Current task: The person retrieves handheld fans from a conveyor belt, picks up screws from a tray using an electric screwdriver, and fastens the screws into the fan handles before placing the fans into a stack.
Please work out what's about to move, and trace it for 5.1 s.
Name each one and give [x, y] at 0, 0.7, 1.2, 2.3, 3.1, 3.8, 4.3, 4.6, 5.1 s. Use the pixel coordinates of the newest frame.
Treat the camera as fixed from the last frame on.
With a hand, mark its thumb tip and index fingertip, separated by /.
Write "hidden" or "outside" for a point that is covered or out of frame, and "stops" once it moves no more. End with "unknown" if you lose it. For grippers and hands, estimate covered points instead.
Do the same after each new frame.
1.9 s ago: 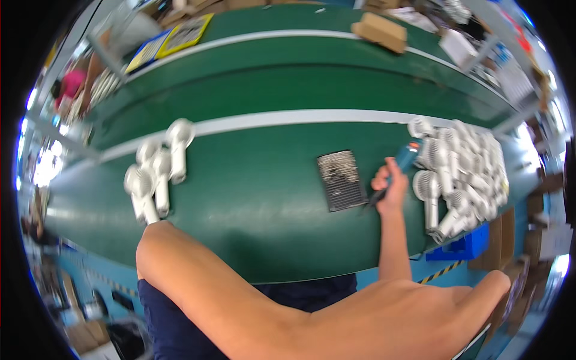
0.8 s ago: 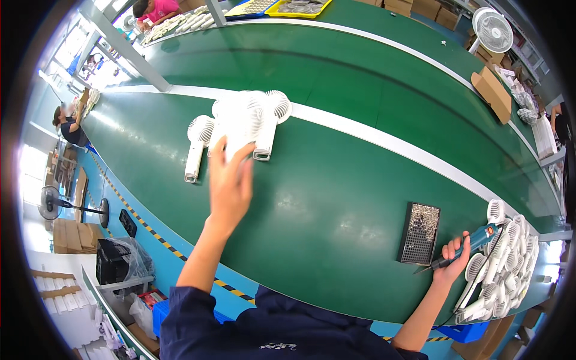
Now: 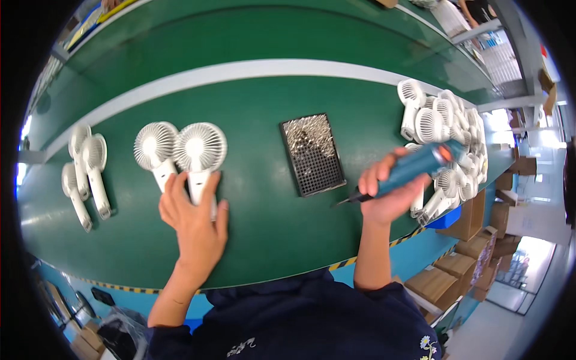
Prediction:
teal electric screwdriver: [409, 168] [412, 189] [404, 193] [385, 229] [379, 239] [377, 238] [377, 241] [377, 239] [408, 194]
white handheld fan: [159, 157] [209, 185] stops
white handheld fan: [200, 164] [258, 179] [256, 177] [259, 174] stops
left hand: [219, 205]/[214, 177] [291, 230]/[275, 189] [288, 221]/[278, 196] [289, 226]/[290, 195] stops
right hand: [430, 175]/[398, 150] [438, 234]/[411, 147] [452, 232]/[414, 158] [421, 283]/[382, 196] [412, 292]/[373, 205] [410, 293]/[371, 203] [410, 296]/[359, 210] [411, 293]/[363, 205] [439, 242]/[421, 153]

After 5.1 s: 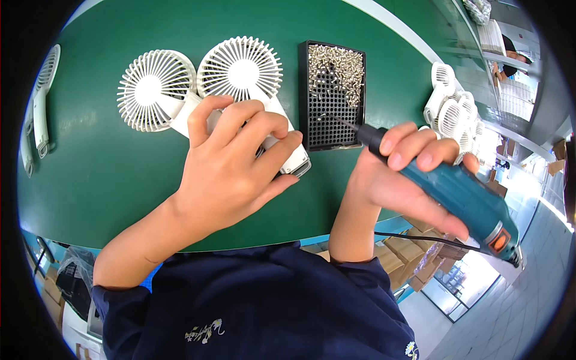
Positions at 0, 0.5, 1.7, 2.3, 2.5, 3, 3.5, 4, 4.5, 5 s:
teal electric screwdriver: [445, 187] [443, 194] [407, 267] [405, 269] [405, 271] [446, 203] [447, 178] [450, 175] [403, 261] [396, 254]
white handheld fan: [177, 108] [175, 107] [175, 107] [179, 106] [177, 106] [181, 114] [183, 130] [183, 129] stops
left hand: [280, 177]/[291, 139] [286, 166]/[295, 137] [274, 182]/[293, 140] [275, 182]/[294, 140] [275, 181]/[293, 140] [237, 177]/[259, 133] [247, 181]/[276, 145] [249, 180]/[275, 142] [250, 175]/[274, 126] [255, 177]/[274, 126]
right hand: [454, 249]/[485, 153] [471, 244]/[491, 170] [415, 329]/[432, 247] [415, 329]/[421, 243] [410, 327]/[415, 240] [456, 259]/[486, 172] [457, 240]/[477, 135] [462, 249]/[476, 129] [429, 341]/[462, 239] [418, 324]/[421, 204]

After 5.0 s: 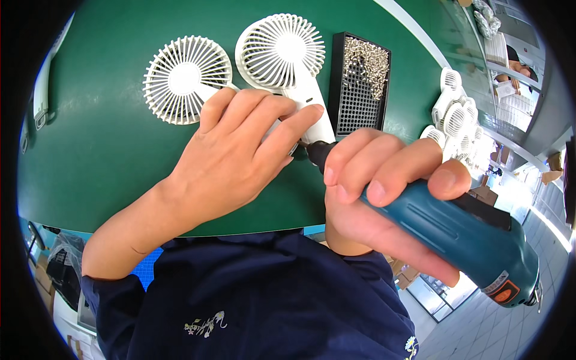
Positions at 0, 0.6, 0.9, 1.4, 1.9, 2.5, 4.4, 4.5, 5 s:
teal electric screwdriver: [436, 225] [469, 172] [467, 150] [463, 194] [452, 192] [389, 275] [404, 252] [405, 252] [396, 266]
white handheld fan: [210, 97] [212, 101] [208, 99] [213, 90] [212, 92] [222, 98] [208, 126] stops
left hand: [281, 157]/[312, 108] [278, 155]/[308, 116] [278, 154]/[308, 118] [287, 155]/[299, 126] [285, 170]/[294, 145] [248, 161]/[264, 127] [233, 159]/[253, 137] stops
right hand: [445, 295]/[471, 175] [476, 241]/[501, 136] [469, 215]/[492, 111] [498, 251]/[511, 171] [491, 247]/[497, 164] [405, 345]/[438, 255] [449, 305]/[446, 230] [448, 304]/[445, 229] [426, 317]/[427, 246]

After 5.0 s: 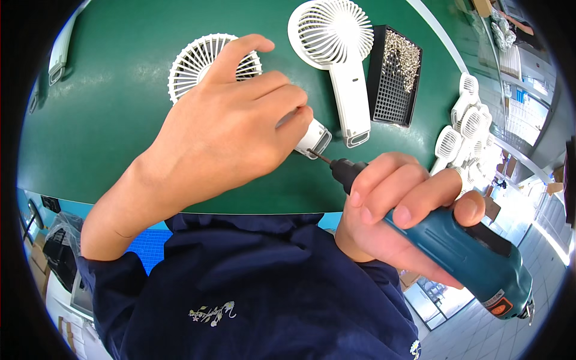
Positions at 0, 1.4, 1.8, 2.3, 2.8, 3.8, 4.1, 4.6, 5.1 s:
teal electric screwdriver: [441, 238] [369, 160] [368, 156] [383, 147] [379, 144] [464, 205] [470, 181] [466, 184] [465, 204]
white handheld fan: [245, 96] [260, 121] [259, 121] [262, 63] [257, 70] [510, 144] [491, 143] [478, 131] [483, 129]
white handheld fan: [342, 65] [342, 65] [342, 65] [342, 65] [325, 81] [505, 130] [485, 148] [470, 141] [482, 128]
left hand: [267, 133]/[291, 112] [272, 174]/[300, 151] [274, 166]/[301, 146] [281, 107]/[303, 97] [284, 126]/[306, 101] [477, 136]/[490, 156] [481, 153]/[484, 160] [463, 136]/[474, 149] [478, 138]/[489, 129]
right hand: [462, 295]/[477, 209] [326, 182]/[326, 174] [328, 180]/[328, 171] [355, 155]/[358, 148] [344, 148]/[347, 147] [465, 191]/[464, 191] [467, 171]/[465, 172] [462, 176]/[460, 175] [463, 192]/[460, 192]

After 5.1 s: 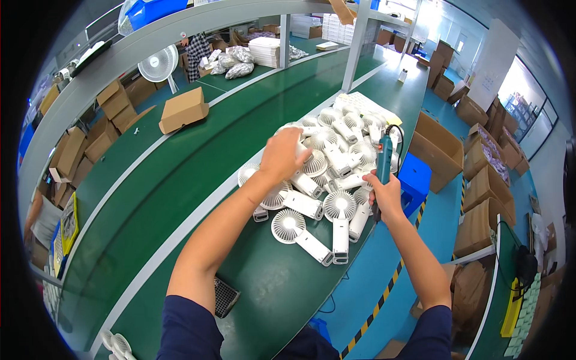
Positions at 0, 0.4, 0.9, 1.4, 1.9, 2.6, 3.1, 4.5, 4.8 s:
teal electric screwdriver: [383, 168] [380, 223] [386, 237] [407, 224] [390, 237] [399, 245] [395, 242] [311, 294] [274, 311]
white handheld fan: [288, 151] [279, 145] [282, 146] [274, 145] [267, 148] [265, 151] [265, 151] hidden hidden
white handheld fan: [297, 139] [292, 129] [292, 129] [292, 129] [292, 129] [292, 129] [288, 110] hidden hidden
left hand: [305, 150]/[297, 129] [281, 138]/[276, 133] [278, 134]/[270, 140] [274, 138]/[259, 144] [273, 151]/[257, 146] [275, 128]/[266, 109] [282, 123]/[285, 104] [144, 334]/[130, 334] [135, 354]/[123, 356]
right hand: [365, 176]/[369, 175] [362, 233]/[363, 227] [370, 244]/[372, 239] [395, 222]/[396, 222] [380, 233]/[382, 233] [383, 248]/[386, 241] [378, 247]/[380, 243] [337, 293]/[296, 281] [292, 308]/[252, 304]

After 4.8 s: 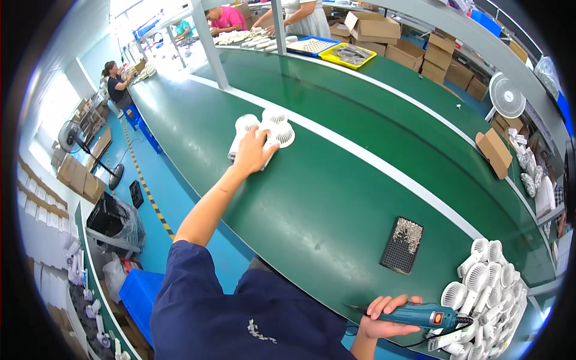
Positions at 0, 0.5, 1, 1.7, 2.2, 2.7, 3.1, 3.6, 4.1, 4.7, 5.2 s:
teal electric screwdriver: [412, 315] [432, 315] [462, 267] [459, 255] [444, 260] [437, 264] [427, 272] [423, 273] [427, 277] [445, 259] [451, 273]
white handheld fan: [276, 140] [330, 196] [358, 228] [370, 220] stops
white handheld fan: [271, 121] [319, 171] [348, 196] [345, 202] stops
left hand: [277, 148]/[265, 131] [323, 208]/[315, 187] [328, 258]/[353, 231] [361, 261]/[370, 237] [364, 262]/[372, 255] [360, 268]/[365, 261] [353, 267]/[372, 251] [354, 267]/[373, 251] [354, 267]/[373, 250] [357, 267]/[374, 250] [362, 265]/[378, 247]
right hand: [420, 329]/[414, 295] [438, 337]/[446, 294] [464, 297]/[474, 239] [474, 279]/[472, 231] [474, 276]/[461, 231] [457, 286]/[450, 236] [433, 307]/[440, 246] [426, 311]/[430, 245] [430, 313]/[439, 247] [450, 292]/[456, 235] [458, 307]/[471, 246]

